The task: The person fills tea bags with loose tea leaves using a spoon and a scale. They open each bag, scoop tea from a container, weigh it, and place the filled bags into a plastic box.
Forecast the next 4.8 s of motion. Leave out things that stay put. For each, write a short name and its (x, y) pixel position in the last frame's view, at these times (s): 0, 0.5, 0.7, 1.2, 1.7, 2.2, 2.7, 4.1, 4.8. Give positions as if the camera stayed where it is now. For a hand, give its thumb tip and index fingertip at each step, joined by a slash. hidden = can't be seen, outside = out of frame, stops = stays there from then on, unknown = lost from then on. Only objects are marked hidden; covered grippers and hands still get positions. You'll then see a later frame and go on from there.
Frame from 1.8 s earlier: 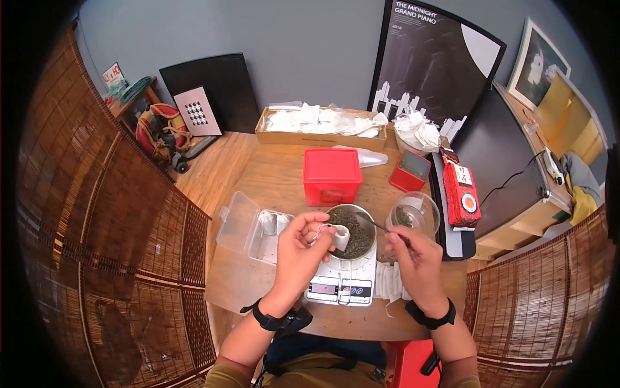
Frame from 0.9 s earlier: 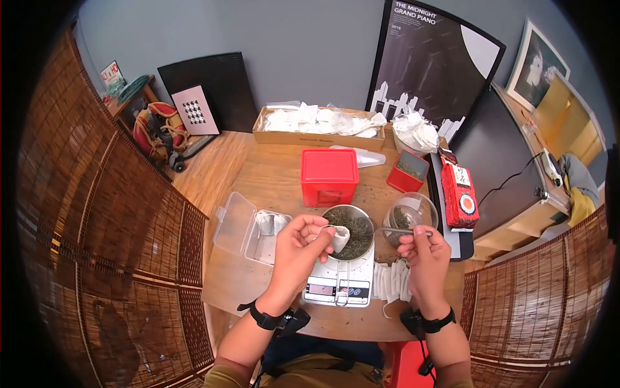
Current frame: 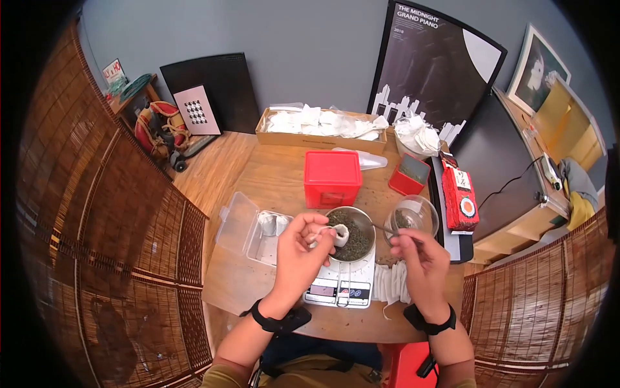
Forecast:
metal spoon: (379, 227) (378, 236) (380, 237) (392, 227) (381, 234) (380, 243) (379, 238) (391, 246) (409, 319)
white drawstring tea bag: (340, 235) (337, 240) (337, 240) (341, 239) (342, 238) (338, 240) (335, 240) (328, 243) (300, 320)
left hand: (331, 229)/(325, 219) (328, 233)/(322, 221) (328, 233)/(323, 221) (332, 228)/(326, 219) (332, 226)/(326, 217) (329, 233)/(323, 220) (325, 231)/(319, 221) (315, 234)/(313, 217) (281, 317)/(281, 295)
right hand: (404, 241)/(400, 233) (399, 236)/(393, 234) (401, 235)/(394, 235) (421, 226)/(411, 225) (407, 243)/(402, 234) (389, 251)/(391, 244) (403, 236)/(397, 235) (414, 265)/(406, 254) (429, 338)/(422, 327)

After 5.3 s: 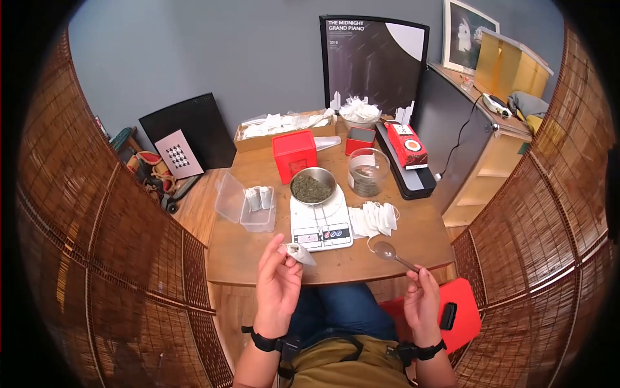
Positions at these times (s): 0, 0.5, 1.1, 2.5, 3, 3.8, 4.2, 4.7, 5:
metal spoon: (400, 260) (377, 255) (388, 234) (382, 240) (381, 239) (385, 246) (390, 247) (377, 223) (335, 193)
white drawstring tea bag: (300, 254) (286, 267) (263, 288) (300, 252) (298, 238) (280, 233) (284, 219) (285, 200) (283, 199)
left hand: (281, 249)/(282, 235) (266, 265)/(263, 250) (239, 287)/(236, 269) (280, 245)/(277, 232) (279, 233)/(276, 221) (267, 230)/(263, 222) (272, 217)/(267, 210) (274, 198)/(270, 192) (272, 197)/(267, 193)
right hand: (426, 270)/(418, 266) (406, 256)/(399, 255) (416, 237)/(410, 236) (409, 243)/(400, 240) (407, 243)/(398, 240) (405, 242)/(402, 243) (410, 239)/(405, 242) (403, 210)/(399, 214) (351, 182)/(352, 185)

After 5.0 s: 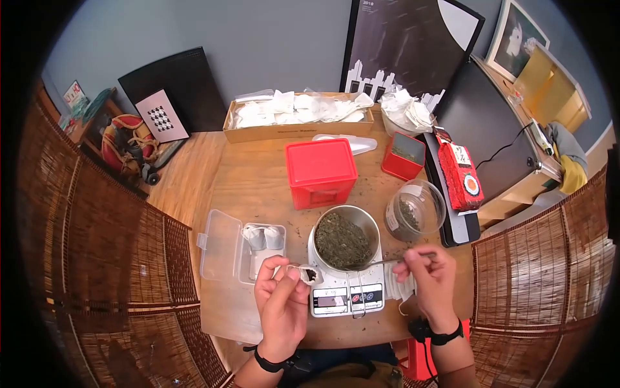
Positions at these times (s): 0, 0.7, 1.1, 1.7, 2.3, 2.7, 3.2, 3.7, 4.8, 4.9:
metal spoon: (382, 262) (372, 234) (384, 234) (395, 234) (390, 237) (384, 238) (400, 233) (395, 237) (387, 239) (386, 239)
white drawstring tea bag: (310, 275) (309, 274) (323, 263) (336, 262) (346, 253) (340, 251) (347, 253) stops
left hand: (293, 272)/(282, 259) (290, 272)/(279, 258) (300, 259)/(291, 245) (320, 255)/(311, 241) (333, 246)/(324, 232) (326, 243)/(317, 230) (336, 244)/(323, 230) (337, 240)/(323, 227) (330, 247)/(317, 232) (331, 247)/(317, 232)
right hand: (408, 253)/(406, 254) (393, 227)/(389, 229) (404, 227)/(401, 231) (405, 227)/(411, 228) (407, 237)/(403, 233) (400, 237)/(393, 233) (428, 229)/(419, 226) (423, 240)/(415, 231) (404, 238)/(399, 235) (408, 237)/(402, 234)

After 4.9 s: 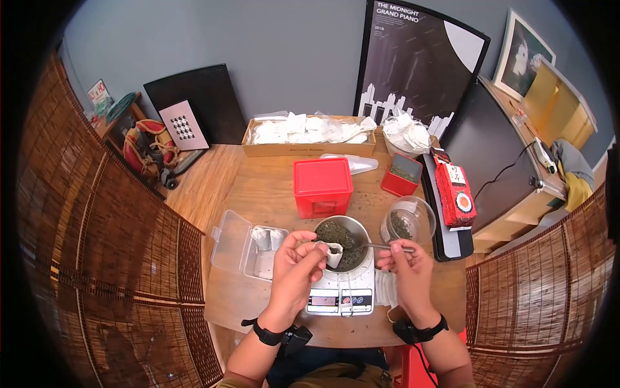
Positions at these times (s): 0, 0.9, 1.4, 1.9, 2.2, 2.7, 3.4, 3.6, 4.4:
metal spoon: (376, 246) (379, 247) (375, 243) (379, 244) (386, 238) (379, 245) (372, 254) (369, 250) (351, 254)
left hand: (323, 247)/(313, 234) (324, 243)/(313, 231) (319, 248)/(309, 236) (324, 247)/(313, 234) (326, 245)/(314, 232) (325, 241)/(314, 229) (322, 242)/(312, 230) (320, 243)/(312, 229) (324, 251)/(327, 244)
right hand: (395, 246)/(390, 243) (395, 255)/(392, 245) (390, 247)/(384, 242) (402, 242)/(394, 242) (414, 238)/(405, 235) (401, 253)/(395, 244) (387, 270)/(384, 260) (382, 268)/(379, 258) (340, 271)/(346, 243)

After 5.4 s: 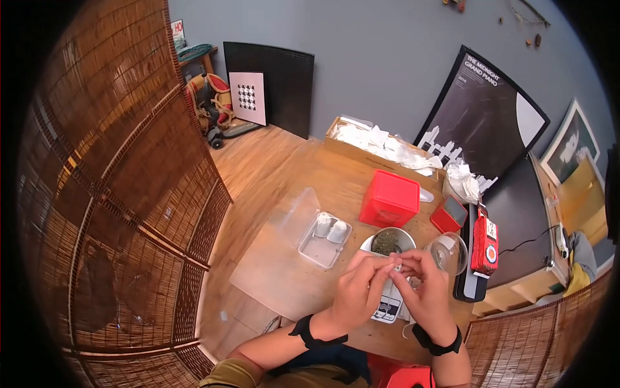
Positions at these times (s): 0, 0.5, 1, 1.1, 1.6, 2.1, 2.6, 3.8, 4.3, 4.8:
white drawstring tea bag: (396, 267) (326, 237) (318, 235) stops
white drawstring tea bag: hidden hidden hidden hidden hidden (442, 309) (437, 339) (405, 298) (400, 277) (398, 267)
left hand: (387, 268)/(390, 259) (336, 276)/(327, 257) (328, 273)/(325, 264) (329, 273)/(326, 264) (356, 301)/(353, 282) (414, 345)/(421, 334) (422, 338)/(431, 328) (389, 310)/(395, 305) (384, 288)/(389, 273) (390, 278)/(393, 270)
right hand: (389, 274)/(401, 254) (329, 235)/(331, 228) (321, 233)/(321, 222) (322, 234)/(322, 220) (456, 289)/(455, 285) (439, 324)/(441, 323) (445, 345)/(445, 341) (395, 314)/(402, 311) (402, 288)/(404, 289) (399, 284)/(403, 285)

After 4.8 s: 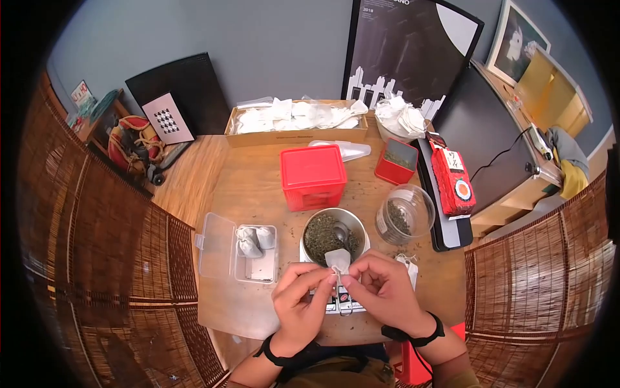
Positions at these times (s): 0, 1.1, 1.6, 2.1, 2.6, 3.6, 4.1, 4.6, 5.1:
metal spoon: (346, 242) (346, 242) (355, 239) (367, 234) (367, 239) (378, 230) (378, 232) (389, 226) (380, 221)
white drawstring tea bag: (337, 262) (316, 248) (309, 255) (314, 246) (315, 241) (327, 246) stops
left hand: (332, 279)/(332, 269) (303, 256)/(306, 249) (292, 260)/(295, 254) (296, 253)/(301, 250) (300, 250)/(303, 246) (313, 245)/(320, 237) (316, 243)/(323, 238) (320, 243)/(325, 237) (319, 240)/(323, 233)
right hand: (345, 282)/(350, 281) (367, 281)/(355, 269) (371, 259)/(365, 243) (386, 248)/(381, 238) (388, 239)/(380, 234) (405, 230)/(396, 227) (406, 230)/(397, 228) (420, 225)/(409, 222) (410, 216)/(398, 213)

